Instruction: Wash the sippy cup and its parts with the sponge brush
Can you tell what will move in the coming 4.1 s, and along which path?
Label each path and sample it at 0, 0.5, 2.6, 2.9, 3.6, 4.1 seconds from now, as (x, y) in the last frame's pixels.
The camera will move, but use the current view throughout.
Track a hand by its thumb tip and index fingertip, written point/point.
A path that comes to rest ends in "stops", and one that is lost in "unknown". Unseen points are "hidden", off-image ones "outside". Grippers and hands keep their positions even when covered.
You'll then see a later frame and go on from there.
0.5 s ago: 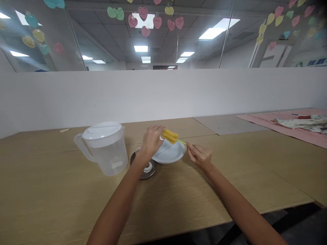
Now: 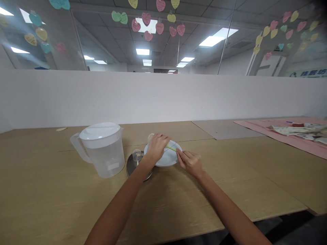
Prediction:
clear sippy cup with white handles: (154, 140) (153, 137) (173, 179) stops
yellow sponge brush with green handle: (170, 148) (178, 146) (184, 153) stops
thin wire straw brush: hidden hidden (169, 128) (170, 128) (172, 117) (178, 112)
clear nipple with weighted straw: hidden hidden hidden (135, 174) (155, 137) (158, 131)
left hand: (165, 145)/(172, 143) (164, 142)/(166, 141) (143, 156)/(144, 157) (141, 163)/(142, 163) (152, 139)/(154, 142) (161, 134)/(163, 134)
right hand: (180, 154)/(177, 150) (187, 151)/(185, 149) (171, 132)/(170, 130) (170, 133)/(170, 132) (169, 120)/(169, 118) (177, 115)/(177, 114)

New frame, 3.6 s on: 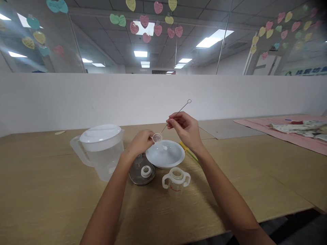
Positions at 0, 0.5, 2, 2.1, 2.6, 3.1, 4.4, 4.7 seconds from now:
thin wire straw brush: (175, 117) (181, 112) (178, 115) (183, 120) (179, 126) hidden hidden (163, 157)
clear nipple with weighted straw: (157, 138) (160, 132) (170, 133) (172, 136) (175, 134) (168, 130) (165, 132) (166, 137)
left hand: (153, 141)/(156, 144) (162, 135)/(164, 136) (169, 137)/(171, 142) (171, 139)/(174, 145) (174, 137)/(176, 142) (169, 134)/(171, 138) (163, 136)/(166, 137) (163, 139)/(165, 142)
right hand: (170, 120)/(170, 119) (178, 116)/(178, 115) (175, 118)/(174, 116) (185, 110)/(181, 113) (179, 115)/(177, 130) (171, 121)/(168, 125) (211, 113)/(210, 120) (175, 140)/(175, 134)

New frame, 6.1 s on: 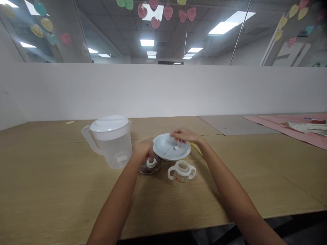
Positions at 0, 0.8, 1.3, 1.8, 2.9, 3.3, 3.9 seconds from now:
clear nipple with weighted straw: (177, 141) (181, 141) (182, 150) (183, 156) (182, 164) (182, 164) hidden
white screw collar ring: (151, 155) (150, 143) (153, 141) (154, 139) (169, 130) (174, 141) (182, 158)
right hand: (170, 137)/(173, 141) (180, 138)/(173, 141) (183, 153)/(176, 150) (187, 165)/(181, 156) (163, 133)/(164, 116) (170, 131)/(172, 131) (183, 152)/(183, 152)

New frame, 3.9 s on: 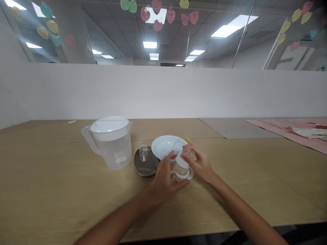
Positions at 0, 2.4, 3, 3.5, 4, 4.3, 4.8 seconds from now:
clear sippy cup with white handles: (181, 173) hidden (179, 174) (175, 168) stops
clear nipple with weighted straw: hidden hidden (181, 162) (175, 155) (177, 158) stops
white screw collar ring: (182, 161) hidden (180, 166) (175, 161) stops
right hand: (183, 155)/(184, 155) (190, 138)/(196, 154) (191, 159)/(184, 159) (181, 167)/(179, 157) (186, 160)/(182, 160) (180, 162)/(176, 153) (186, 164)/(182, 164)

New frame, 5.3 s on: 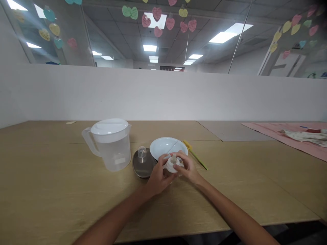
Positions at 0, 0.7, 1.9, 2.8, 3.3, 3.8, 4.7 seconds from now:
clear dome cap: (142, 154) (142, 154) (172, 157) (176, 160) (174, 162) (171, 160) (164, 155)
left hand: (177, 174)/(171, 157) (179, 176)/(171, 153) (173, 162)/(170, 152) (167, 164)/(163, 145) (178, 177)/(174, 157) stops
right hand: (174, 165)/(171, 156) (172, 166)/(173, 162) (171, 167)/(177, 152) (174, 168)/(183, 150) (176, 166)/(176, 152) unknown

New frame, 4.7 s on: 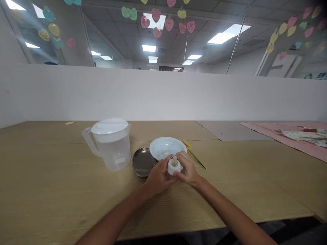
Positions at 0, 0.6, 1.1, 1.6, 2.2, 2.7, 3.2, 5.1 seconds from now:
clear nipple with weighted straw: (174, 163) (174, 161) (173, 158) (174, 155) (197, 141) (198, 140) (181, 148) (172, 149)
white screw collar ring: (174, 166) (174, 165) (173, 163) (174, 161) (193, 142) (195, 141) (179, 150) (174, 149)
left hand: (179, 177)/(175, 157) (179, 177)/(170, 152) (179, 175)/(168, 151) (180, 177)/(169, 152) (180, 176)/(169, 153) stops
right hand: (174, 171)/(173, 161) (185, 152)/(183, 145) (181, 161)/(175, 155) (176, 164)/(174, 155) (195, 147)/(193, 140) (197, 142)/(195, 139) (181, 152)/(181, 146) (184, 142)/(183, 138)

